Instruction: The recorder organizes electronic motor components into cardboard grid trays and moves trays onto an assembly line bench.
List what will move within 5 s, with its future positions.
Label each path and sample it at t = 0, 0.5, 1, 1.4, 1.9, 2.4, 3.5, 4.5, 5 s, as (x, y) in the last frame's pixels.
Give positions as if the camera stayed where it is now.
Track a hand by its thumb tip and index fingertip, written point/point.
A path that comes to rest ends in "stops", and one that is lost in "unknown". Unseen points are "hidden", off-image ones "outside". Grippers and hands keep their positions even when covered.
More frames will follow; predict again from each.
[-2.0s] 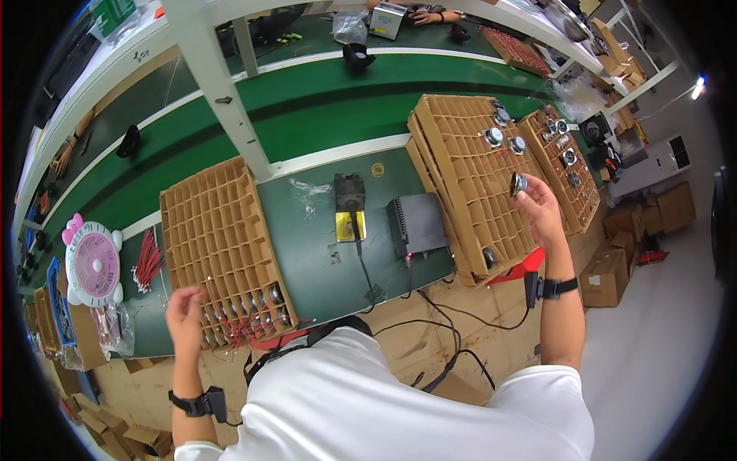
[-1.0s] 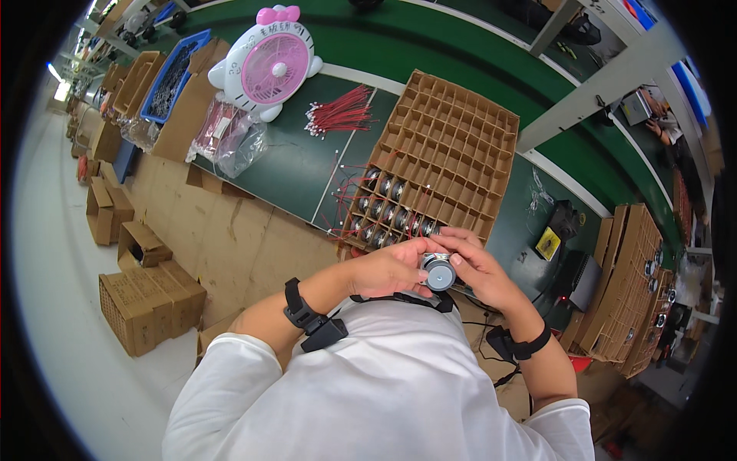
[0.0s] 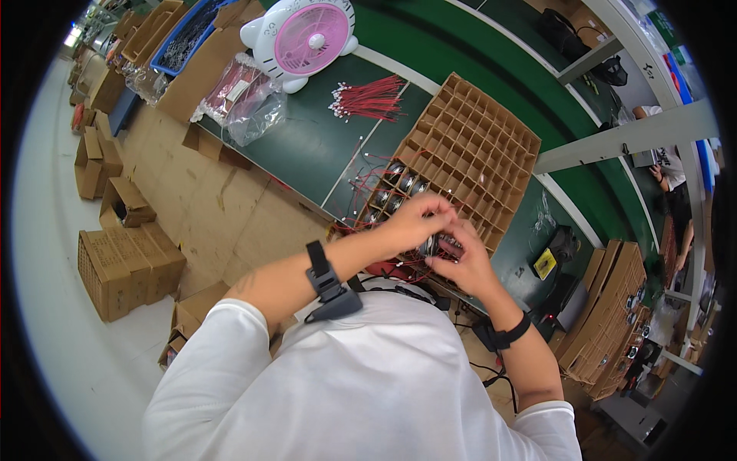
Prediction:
small round metal speaker with red wire: (433, 244) (431, 195) stops
small round metal speaker with red wire: (632, 303) (632, 303) (632, 303) (632, 303) (632, 303) (637, 300) (556, 277) (457, 237) (452, 231)
left hand: (449, 218)/(453, 215) (438, 163)/(442, 158) (411, 167)/(414, 162) (407, 194)/(409, 189) (445, 217)/(445, 214) (436, 233)/(438, 229) (514, 291)/(510, 270) (448, 191)/(446, 189) (448, 181)/(445, 180)
right hand: (430, 262)/(436, 225) (432, 209)/(444, 185) (440, 214)/(451, 188) (554, 280)/(557, 276) (616, 334)/(621, 332) (623, 298)/(634, 292) (561, 272)/(549, 253) (447, 245)/(446, 217) (446, 243)/(450, 215)

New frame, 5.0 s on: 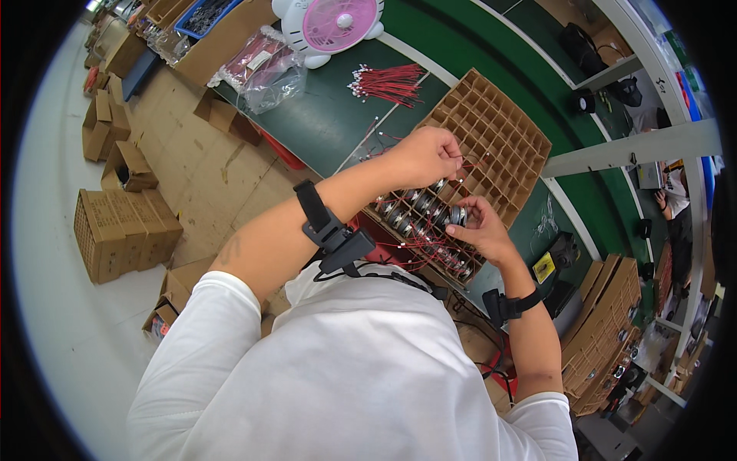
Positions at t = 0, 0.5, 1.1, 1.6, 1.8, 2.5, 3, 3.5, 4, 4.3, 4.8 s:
small round metal speaker with red wire: (458, 217) (451, 186) stops
small round metal speaker with red wire: hidden hidden hidden hidden hidden (616, 330) (617, 343) (562, 301) (484, 249) (478, 232) (486, 215)
left hand: (459, 166)/(456, 166) (440, 167)/(441, 162) (433, 175)/(436, 168) (428, 137)/(425, 132) (401, 128)/(403, 120) (406, 181)/(408, 177) (434, 203)/(436, 197) (522, 320)/(527, 287) (489, 180)/(487, 178) (516, 171)/(515, 169) (492, 168)/(491, 170)
right hand: (450, 230)/(456, 204) (436, 197)/(461, 177) (443, 203)/(462, 178) (509, 247)/(513, 237) (537, 293)/(542, 287) (613, 331)/(614, 335) (621, 344)/(615, 343) (566, 311)/(572, 284) (480, 249)/(491, 246) (467, 229)/(476, 215) (468, 226)/(477, 205)

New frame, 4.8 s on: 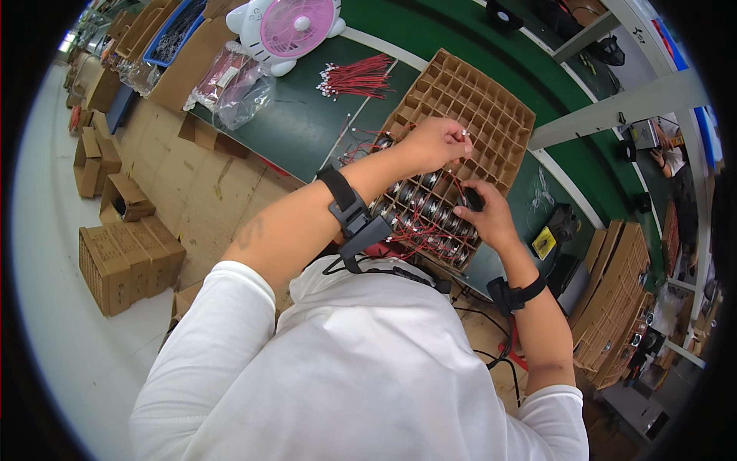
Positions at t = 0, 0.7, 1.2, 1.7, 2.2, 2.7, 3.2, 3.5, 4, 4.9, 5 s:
small round metal speaker with red wire: (472, 198) (460, 189) (454, 184) (445, 185) stops
small round metal speaker with red wire: (643, 280) (643, 280) (643, 280) (643, 280) (643, 280) (643, 280) (638, 276) (653, 291) (617, 292) (476, 220) (478, 217)
left hand: (471, 148)/(470, 150) (435, 149)/(442, 148) (436, 168)/(436, 164) (403, 168)/(402, 162) (360, 169)/(363, 163) (359, 168)/(364, 156) (337, 193)/(342, 183) (405, 181)/(409, 176) (579, 305)/(570, 278) (483, 156)/(477, 159) (489, 158)/(482, 161)
right hand: (456, 211)/(463, 188) (452, 201)/(464, 180) (449, 200)/(463, 175) (440, 201)/(453, 178) (482, 220)/(488, 209) (627, 291)/(631, 291) (633, 272)/(640, 273) (648, 288)/(655, 289) (629, 298)/(631, 275) (455, 223)/(471, 197) (455, 220)/(468, 202)

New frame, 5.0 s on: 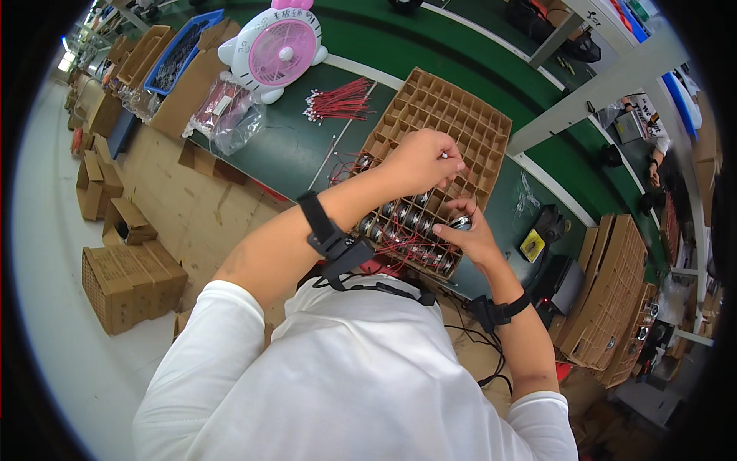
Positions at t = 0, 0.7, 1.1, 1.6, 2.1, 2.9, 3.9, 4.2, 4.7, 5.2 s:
small round metal speaker with red wire: (459, 224) (454, 226) (453, 201) (440, 204) stops
small round metal speaker with red wire: (632, 343) (632, 343) (632, 343) (632, 343) (632, 343) (611, 343) (629, 344) (637, 311) (557, 255) (466, 259)
left hand: (461, 163)/(455, 168) (489, 182)/(484, 180) (467, 174)/(463, 172) (448, 180)/(443, 177) (391, 140)/(390, 133) (364, 185)/(365, 183) (424, 194)/(422, 191) (536, 280)/(537, 272) (519, 245)/(516, 234) (457, 272)/(453, 235)
right hand: (437, 228)/(450, 210) (442, 232)/(448, 225) (439, 201)/(447, 193) (434, 211)/(445, 199) (585, 291)/(586, 287) (600, 351)/(607, 346) (618, 353)/(617, 355) (615, 323)/(613, 323) (511, 309)/(508, 300) (451, 284)/(452, 247)

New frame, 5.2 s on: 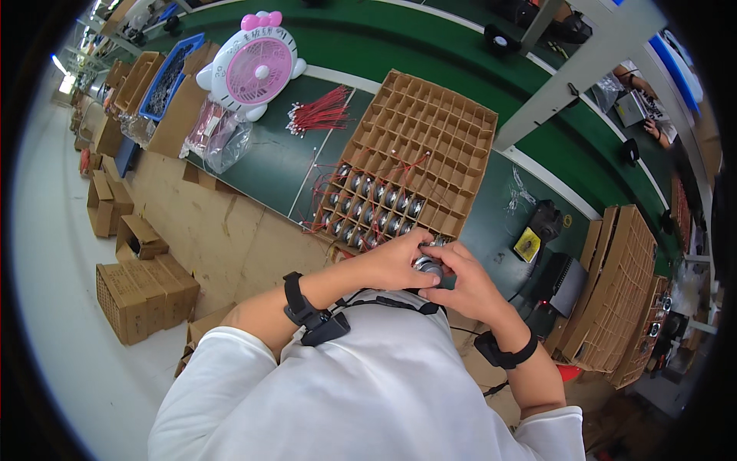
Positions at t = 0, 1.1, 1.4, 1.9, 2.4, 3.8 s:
small round metal speaker with red wire: (428, 269) (421, 233) (427, 218) (439, 205) (425, 210) hidden
left hand: (435, 279)/(434, 240) (406, 149)/(421, 194) (369, 114)/(431, 150) (396, 122)/(435, 155) (418, 145)/(431, 143) (473, 256)/(478, 257)
right hand: (428, 292)/(428, 253) (425, 237)/(439, 228) (437, 211)/(445, 219) (437, 204)/(444, 213) (468, 275)/(470, 273) (572, 355)/(576, 353)

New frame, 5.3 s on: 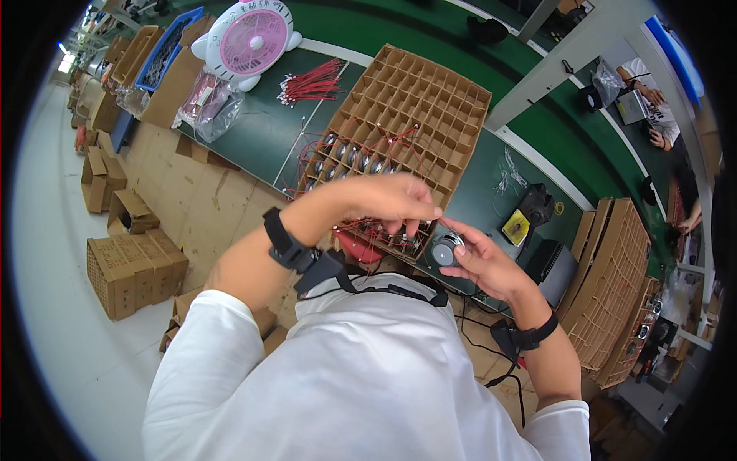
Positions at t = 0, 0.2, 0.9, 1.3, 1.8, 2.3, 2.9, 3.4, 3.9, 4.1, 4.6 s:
small round metal speaker with red wire: (447, 250) (436, 236) (425, 190) (441, 195) stops
small round metal speaker with red wire: (645, 249) (645, 249) (645, 249) (645, 249) (645, 249) (643, 248) (644, 251) (645, 246) (672, 262) (676, 266) (547, 224)
left hand: (437, 208)/(427, 218) (444, 182)/(443, 179) (431, 164)/(431, 157) (398, 146)/(403, 136) (378, 163)/(392, 143) (383, 179)/(388, 172) (379, 194)/(384, 191) (385, 201)/(390, 199) (432, 201)/(435, 200) (507, 221)/(513, 219) (520, 202)/(526, 205)
right hand: (452, 253)/(443, 222) (437, 243)/(432, 220) (422, 210)/(440, 181) (551, 245)/(554, 238) (640, 267)/(643, 261) (635, 254)/(639, 248) (638, 262)/(638, 250) (638, 258)/(637, 253) (669, 271)/(668, 266) (668, 271)/(667, 263) (534, 241)/(525, 236)

